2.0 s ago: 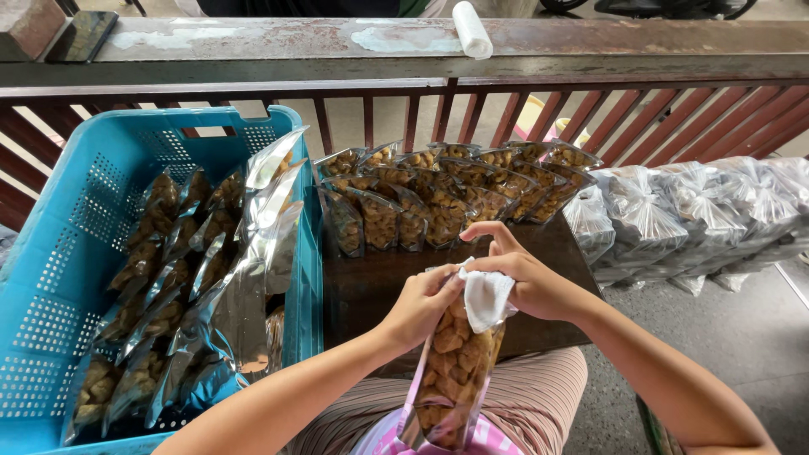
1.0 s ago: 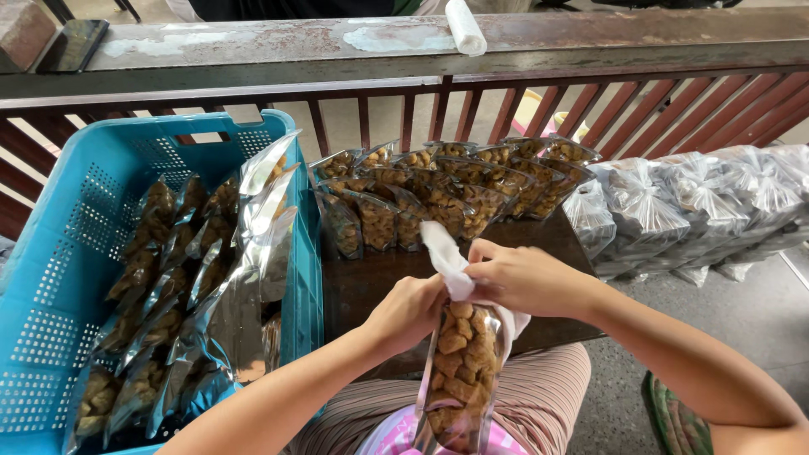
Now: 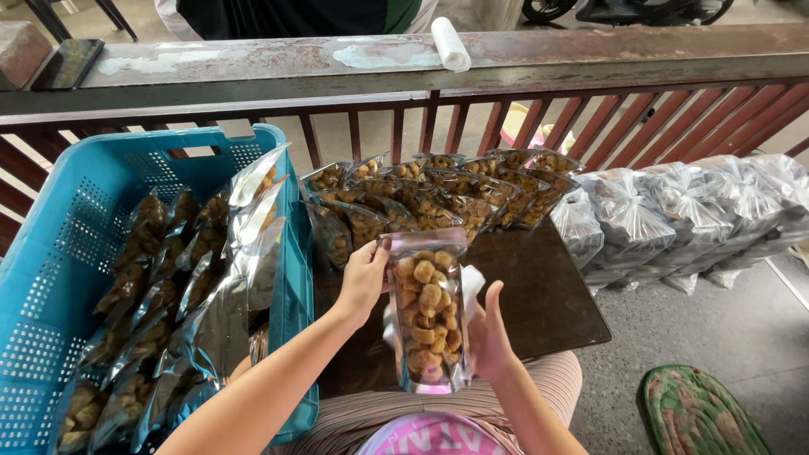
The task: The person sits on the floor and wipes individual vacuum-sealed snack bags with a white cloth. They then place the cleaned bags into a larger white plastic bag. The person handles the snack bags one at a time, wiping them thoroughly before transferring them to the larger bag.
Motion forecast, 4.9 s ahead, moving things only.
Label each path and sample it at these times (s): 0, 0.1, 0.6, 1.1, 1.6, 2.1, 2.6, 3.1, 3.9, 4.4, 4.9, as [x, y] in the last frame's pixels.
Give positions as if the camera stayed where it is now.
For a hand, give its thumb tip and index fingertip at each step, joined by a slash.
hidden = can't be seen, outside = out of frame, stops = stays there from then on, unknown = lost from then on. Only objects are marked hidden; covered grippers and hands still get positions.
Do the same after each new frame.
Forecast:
white cloth: [471, 288] [466, 288] [395, 271] [419, 197] [395, 204] [418, 209] [409, 312] [417, 319] [415, 332] [519, 271] [544, 262]
clear and silver snack pouch: [429, 311] [427, 310] [403, 296] [404, 286] [405, 297] [408, 296] [379, 250] [402, 242] [393, 241] [439, 309] [524, 226]
left hand: [388, 239]/[404, 248] [391, 245]/[380, 235] [404, 260]/[415, 227] [405, 247]/[400, 214] [394, 241]/[392, 212] [401, 247]/[389, 209] [364, 222]/[360, 206] [364, 222]/[382, 204] [380, 234]/[380, 207] [433, 277]/[447, 268] [429, 279]/[433, 269]
right hand: [497, 287]/[443, 277] [445, 302]/[427, 281] [402, 280]/[401, 242] [427, 192]/[430, 198] [423, 212]/[415, 191] [395, 230]/[400, 210] [405, 303]/[397, 281] [407, 331]/[408, 299] [377, 307]/[383, 272] [506, 273]/[502, 259] [561, 211]/[563, 205]

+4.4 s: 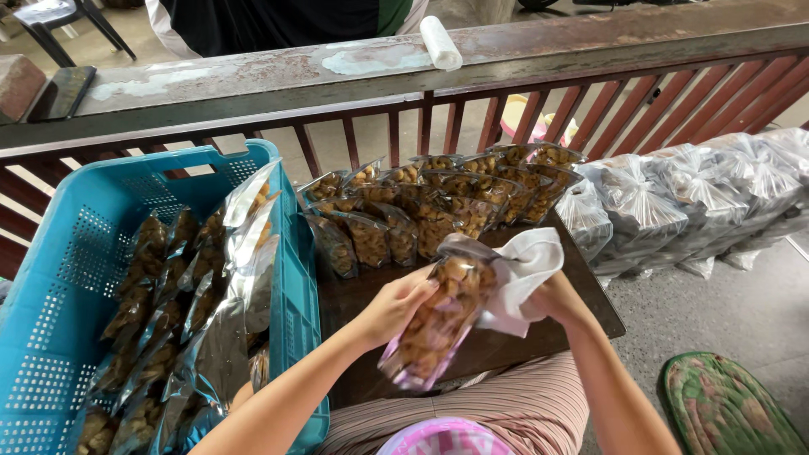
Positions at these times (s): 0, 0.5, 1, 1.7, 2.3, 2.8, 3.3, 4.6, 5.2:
white cloth: [521, 272] [549, 256] [535, 251] [414, 298] [379, 282] [349, 284] [378, 285] [482, 329] [468, 299]
clear and silver snack pouch: [441, 316] [527, 221] [506, 222] stops
clear and silver snack pouch: [250, 196] [250, 196] [250, 196] [250, 196] [229, 204] [234, 208] [251, 188] [430, 375] [431, 384]
left hand: [431, 286]/[445, 275] [427, 287]/[431, 276] [426, 275]/[426, 248] [420, 308]/[413, 261] [202, 215]/[200, 196] [202, 217]/[196, 209] [257, 221]/[241, 214] [448, 292]/[434, 301] [444, 310]/[439, 293]
right hand: [508, 275]/[503, 260] [564, 203]/[565, 196] [530, 230]/[535, 220] [415, 282]/[418, 268] [424, 231]/[388, 226] [378, 244]/[346, 240] [408, 266]/[383, 244] [493, 333]/[486, 313] [468, 342]/[467, 306]

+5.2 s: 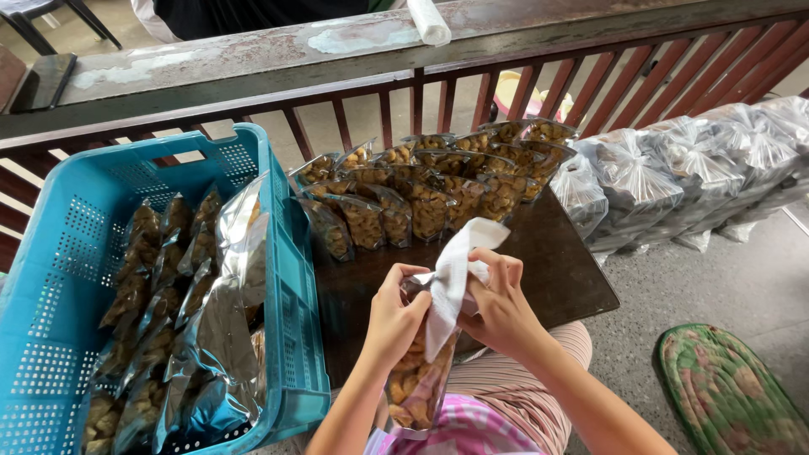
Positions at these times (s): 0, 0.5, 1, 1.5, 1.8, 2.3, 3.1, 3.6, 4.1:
white cloth: [455, 276] [451, 291] [479, 296] [478, 290] [469, 269] [482, 281] [459, 291] [459, 292] [407, 240]
clear and silver snack pouch: [421, 360] [437, 363] [432, 347] [438, 347] [444, 342] [413, 333] [418, 332] [433, 294] [428, 295]
left hand: [431, 287]/[427, 271] [435, 296]/[443, 280] [432, 280]/[447, 274] [440, 280]/[450, 273] [435, 297]/[438, 286] [383, 270]/[389, 259] [408, 264]/[415, 258] [393, 222]/[391, 216] [415, 256]/[425, 233]
right hand: [456, 318]/[453, 283] [464, 315]/[450, 293] [492, 307]/[495, 294] [502, 300]/[505, 286] [487, 292]/[477, 264] [485, 276]/[487, 264] [456, 280]/[466, 270] [465, 290]/[465, 271] [418, 261]/[408, 230]

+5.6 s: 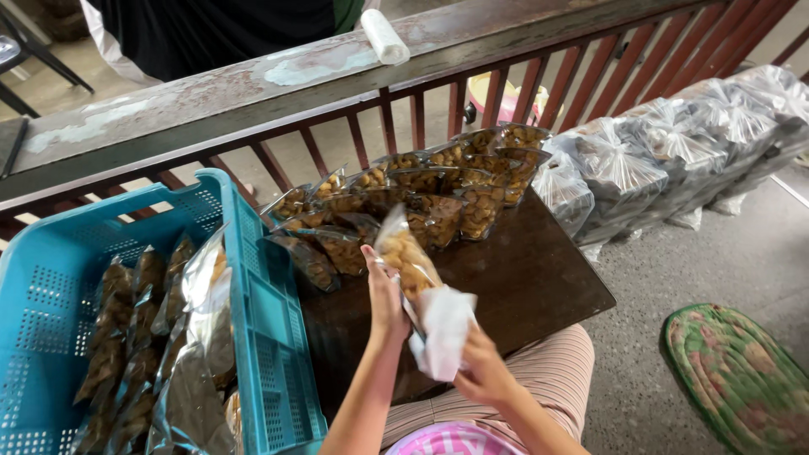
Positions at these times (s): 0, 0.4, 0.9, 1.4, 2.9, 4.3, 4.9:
white cloth: [444, 329] [491, 280] [539, 295] [530, 258] [389, 306] [481, 317] [501, 306]
clear and silver snack pouch: [411, 272] [474, 267] [563, 218] [531, 191] [499, 208] stops
clear and silver snack pouch: [206, 272] [206, 272] [206, 272] [206, 272] [182, 302] [409, 370] [419, 380]
left hand: [371, 247]/[403, 242] [488, 264]/[471, 237] [589, 185]/[587, 171] [538, 167]/[559, 151] [182, 294]/[154, 271] [381, 289]/[384, 291] [405, 306]/[403, 308]
right hand: [449, 365]/[434, 337] [478, 270]/[484, 240] [581, 275]/[579, 265] [567, 196]/[575, 182] [404, 260]/[378, 254] [466, 317]/[468, 292] [493, 307]/[502, 282]

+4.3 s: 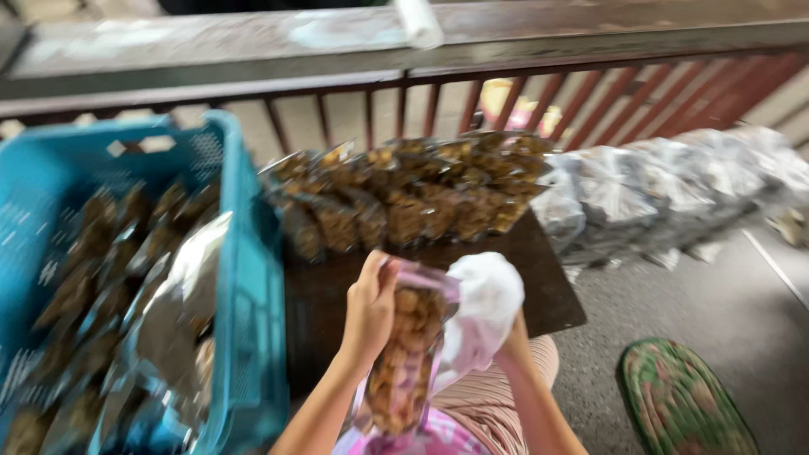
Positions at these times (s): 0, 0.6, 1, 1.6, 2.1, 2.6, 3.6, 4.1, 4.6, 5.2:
white cloth: [480, 307] [501, 298] [434, 297] [411, 290] [400, 292] [406, 292] [430, 283] [409, 292] [405, 286] [422, 284]
clear and silver snack pouch: [407, 348] [414, 359] [408, 371] [397, 368] [394, 372] [394, 370] [403, 357] [406, 364] [401, 362] [392, 358]
left hand: [393, 265]/[394, 269] [412, 286]/[409, 288] [408, 290]/[410, 284] [375, 280]/[395, 283] [379, 288]/[388, 294] [373, 293]/[386, 281] [361, 304]/[364, 302] [372, 321]/[378, 308] [360, 302]/[365, 307] [337, 306]/[341, 313]
right hand: [466, 305]/[470, 282] [494, 298]/[505, 276] [434, 315]/[429, 283] [413, 308]/[417, 286] [418, 311]/[400, 297] [428, 313]/[424, 295] [446, 303]/[421, 276] [416, 307]/[395, 292] [426, 307]/[396, 291] [432, 304]/[417, 287]

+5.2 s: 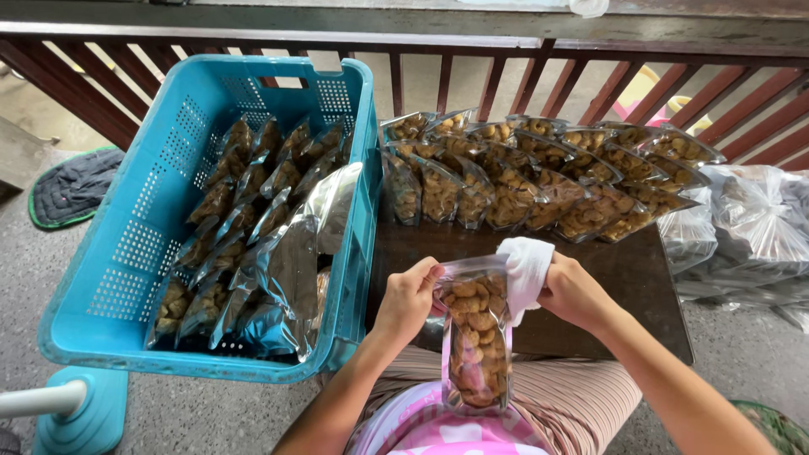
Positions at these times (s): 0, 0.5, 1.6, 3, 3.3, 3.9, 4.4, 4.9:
white cloth: [526, 272] [499, 278] [437, 264] [457, 313] [444, 283] [460, 316] [502, 333] [575, 337]
clear and silver snack pouch: [477, 335] [446, 279] [415, 272] [419, 260] [421, 268] [397, 267] [452, 282] [623, 276]
left hand: [443, 269]/[442, 277] [456, 311]/[421, 272] [419, 267]/[408, 233] [397, 241]/[392, 221] [420, 276]/[419, 247] [344, 257]/[393, 231] [418, 254]/[432, 231] [608, 248]/[622, 230]
right hand: [532, 294]/[520, 273] [491, 282]/[487, 265] [413, 270]/[415, 263] [429, 323]/[428, 292] [415, 277]/[420, 262] [440, 308]/[442, 295] [476, 286]/[475, 261] [637, 299]/[638, 296]

